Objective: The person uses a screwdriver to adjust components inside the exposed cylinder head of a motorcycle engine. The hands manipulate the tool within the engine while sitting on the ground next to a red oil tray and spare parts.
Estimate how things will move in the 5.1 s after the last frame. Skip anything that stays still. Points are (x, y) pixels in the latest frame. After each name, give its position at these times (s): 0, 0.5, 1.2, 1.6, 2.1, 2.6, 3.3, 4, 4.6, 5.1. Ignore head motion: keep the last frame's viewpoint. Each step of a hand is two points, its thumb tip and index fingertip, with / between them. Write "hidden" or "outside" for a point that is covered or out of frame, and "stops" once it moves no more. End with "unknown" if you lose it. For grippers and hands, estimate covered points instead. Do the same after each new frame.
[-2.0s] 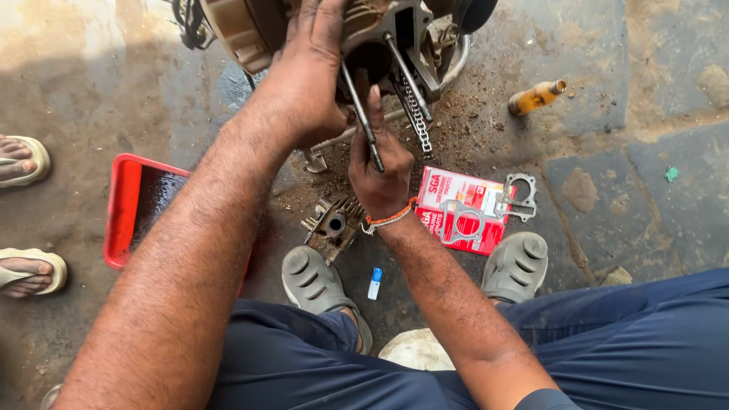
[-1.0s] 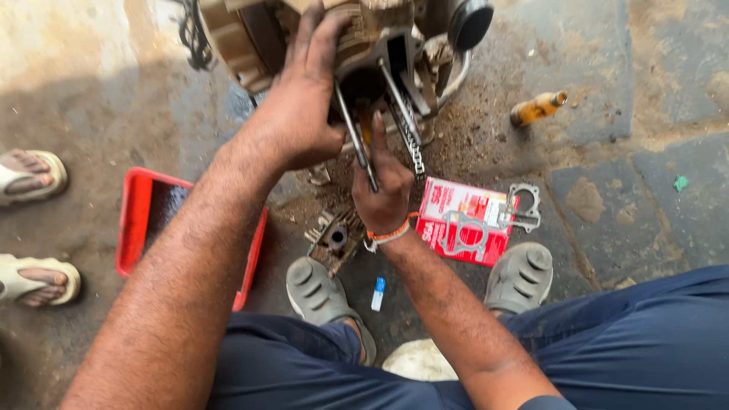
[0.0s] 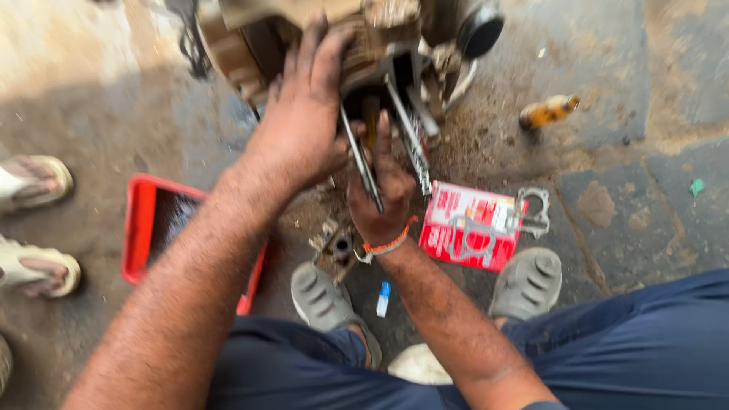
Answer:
yellow-handled screwdriver: (371, 121) (368, 122) (366, 125) (368, 128) (369, 132) (371, 134) (373, 136) (369, 133) hidden hidden
right hand: (363, 160)/(390, 122) (359, 149)/(384, 113) (363, 160)/(381, 124) (375, 176)/(382, 118) (377, 177)/(380, 119) (378, 173)/(381, 113) (374, 169)/(388, 121) (373, 164)/(377, 107) (374, 176)/(377, 121) (378, 149)/(376, 107)

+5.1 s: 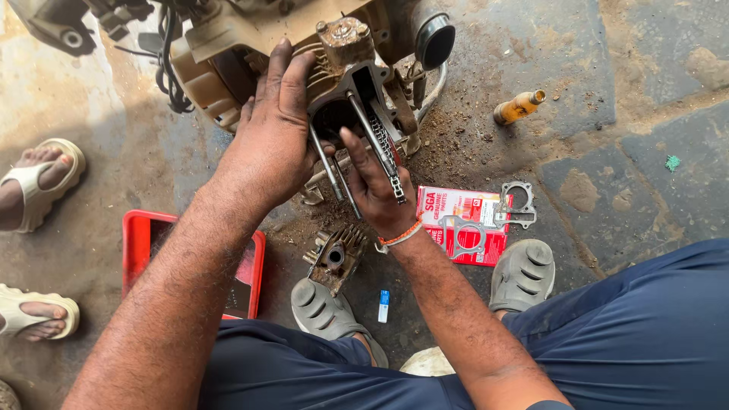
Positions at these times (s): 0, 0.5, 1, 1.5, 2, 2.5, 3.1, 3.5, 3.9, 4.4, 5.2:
yellow-handled screwdriver: hidden hidden hidden hidden (335, 157) (335, 160) (340, 147) (347, 126) (348, 133) (351, 123) (348, 126)
left hand: (324, 147)/(305, 53) (322, 148)/(302, 54) (325, 150)/(306, 56) (333, 145)/(300, 55) (331, 142)/(304, 54) (330, 137)/(303, 53) (332, 139)/(303, 56) (337, 138)/(305, 50) (339, 144)/(304, 53) (340, 146)/(305, 55) (334, 140)/(300, 48)
right hand: (354, 165)/(344, 128) (339, 172)/(337, 138) (333, 179)/(332, 139) (343, 176)/(346, 136) (337, 174)/(346, 126) (344, 177)/(342, 123) (340, 169)/(351, 124) (349, 160)/(362, 118) (350, 169)/(363, 123) (344, 172)/(366, 127) (341, 159)/(365, 118)

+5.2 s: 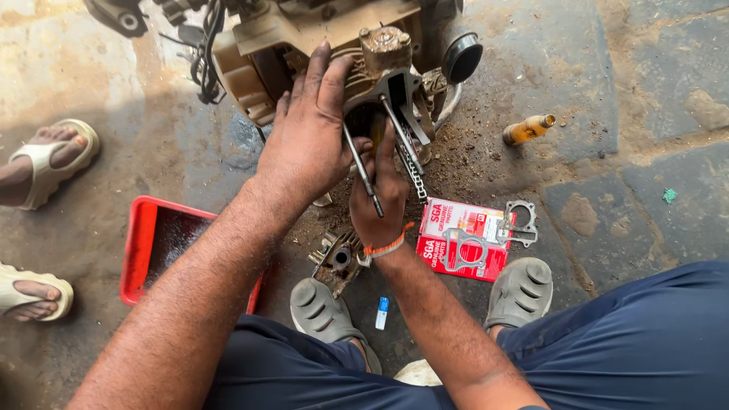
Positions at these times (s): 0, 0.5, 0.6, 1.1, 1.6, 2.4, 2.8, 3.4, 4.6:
yellow-handled screwdriver: (377, 130) (371, 149) (371, 143) (379, 143) (373, 147) (381, 129) (376, 132) (381, 130) (381, 137)

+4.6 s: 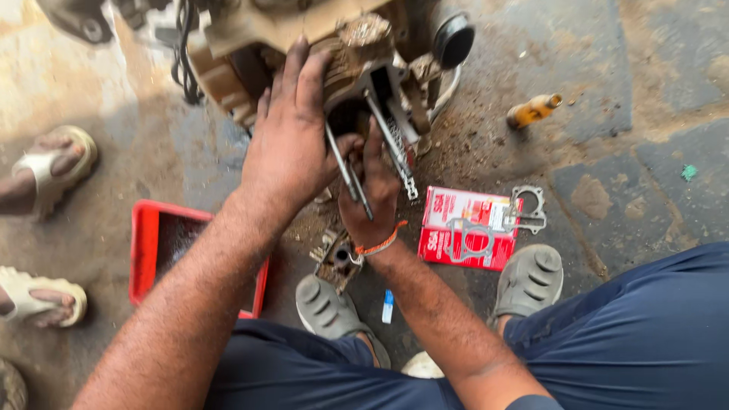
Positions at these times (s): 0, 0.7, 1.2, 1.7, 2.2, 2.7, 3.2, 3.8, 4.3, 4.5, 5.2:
yellow-handled screwdriver: (362, 132) (356, 153) (355, 154) (359, 147) (357, 149) (359, 151) (360, 151) (354, 127) hidden hidden hidden
left hand: (352, 145)/(319, 50) (354, 143)/(315, 45) (353, 144)/(316, 47) (352, 138)/(318, 45) (352, 135)/(318, 39) (356, 138)/(322, 43) (354, 140)/(323, 46) (351, 143)/(319, 50) (349, 132)/(322, 41) stops
right hand: (353, 167)/(379, 127) (336, 174)/(366, 134) (342, 168)/(372, 134) (348, 158)/(380, 123) (349, 154)/(382, 117) (353, 157)/(384, 122) (350, 167)/(380, 131) (353, 162)/(360, 129) (350, 170)/(360, 127) (352, 170)/(359, 129) (345, 165)/(354, 129)

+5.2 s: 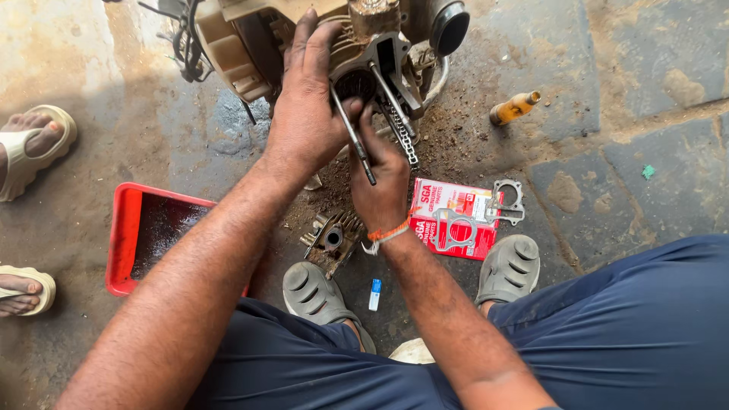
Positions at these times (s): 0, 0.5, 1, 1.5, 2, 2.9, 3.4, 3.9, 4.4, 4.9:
left hand: (358, 109)/(337, 24) (356, 106)/(343, 24) (358, 97)/(341, 22) (355, 111)/(340, 26) (355, 94)/(336, 29) (356, 91)/(338, 25) (353, 91)/(338, 24) (356, 85)/(338, 22) stops
right hand: (351, 143)/(363, 105) (356, 153)/(361, 112) (352, 132)/(363, 94) (348, 152)/(362, 109) (352, 137)/(363, 97) (359, 133)/(372, 91) (353, 134)/(366, 86) (354, 137)/(370, 84) (351, 136)/(370, 80) (350, 148)/(363, 92)

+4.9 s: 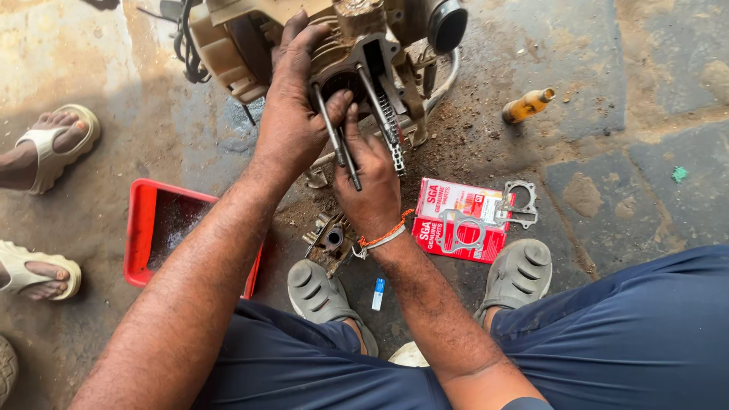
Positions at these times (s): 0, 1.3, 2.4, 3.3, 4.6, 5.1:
right hand: (342, 159)/(352, 103) (345, 164)/(354, 105) (345, 164)/(352, 106) (348, 164)/(351, 106) (351, 144)/(346, 95) (348, 157)/(362, 118)

